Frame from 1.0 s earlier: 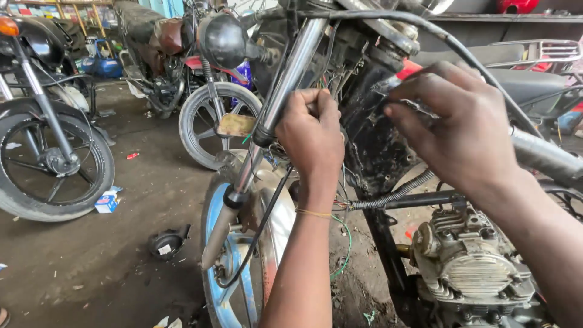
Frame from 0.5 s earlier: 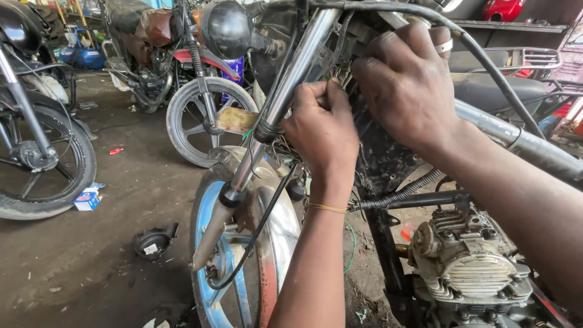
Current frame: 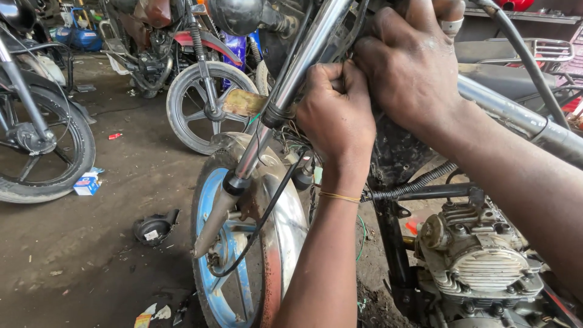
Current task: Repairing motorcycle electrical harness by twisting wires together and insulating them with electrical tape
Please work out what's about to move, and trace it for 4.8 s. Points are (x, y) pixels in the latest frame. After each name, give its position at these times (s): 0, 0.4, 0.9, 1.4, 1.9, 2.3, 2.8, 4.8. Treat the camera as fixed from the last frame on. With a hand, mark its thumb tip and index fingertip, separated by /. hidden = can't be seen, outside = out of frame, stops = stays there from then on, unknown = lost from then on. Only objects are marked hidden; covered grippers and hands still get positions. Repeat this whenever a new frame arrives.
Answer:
bunch of thin harness wires: (350, 58) (352, 56) (356, 60) (357, 64) (359, 57) (359, 58) (358, 73) (366, 74)
left hand: (349, 66)/(347, 73) (349, 64)/(349, 71) (358, 76)/(356, 85) (353, 81)/(355, 55) (354, 80)/(357, 47) (354, 83)/(358, 51) (357, 84)/(357, 57) (367, 87)/(363, 43)
right hand: (355, 49)/(379, 65) (364, 50)/(380, 65) (371, 49)/(396, 58) (366, 46)/(370, 45) (405, 32)/(401, 42) (366, 42)/(368, 46) (373, 52)/(393, 61) (391, 52)/(388, 34)

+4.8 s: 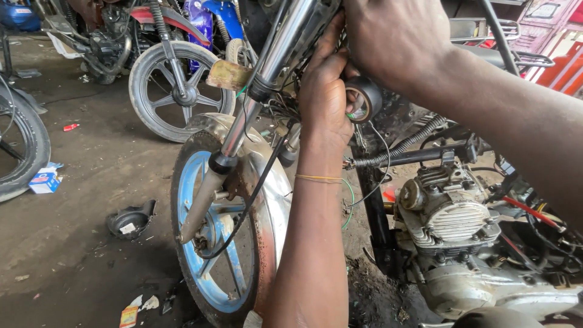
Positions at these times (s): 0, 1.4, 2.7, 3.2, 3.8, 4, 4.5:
black electrical tape roll: (361, 99) (353, 97) (358, 106) (356, 111) (359, 110) (361, 108) (356, 108)
left hand: (346, 56)/(340, 13) (339, 50)/(347, 23) (347, 58)/(341, 17) (343, 63)/(348, 21) (348, 61)/(342, 17) (348, 63)/(346, 13) (351, 49)/(352, 14)
right hand: (366, 23)/(363, 5) (375, 35)/(370, 30) (362, 16)/(363, 8) (368, 55)/(377, 63) (361, 21)/(367, 10) (357, 26)/(363, 15) (345, 47)/(373, 23)

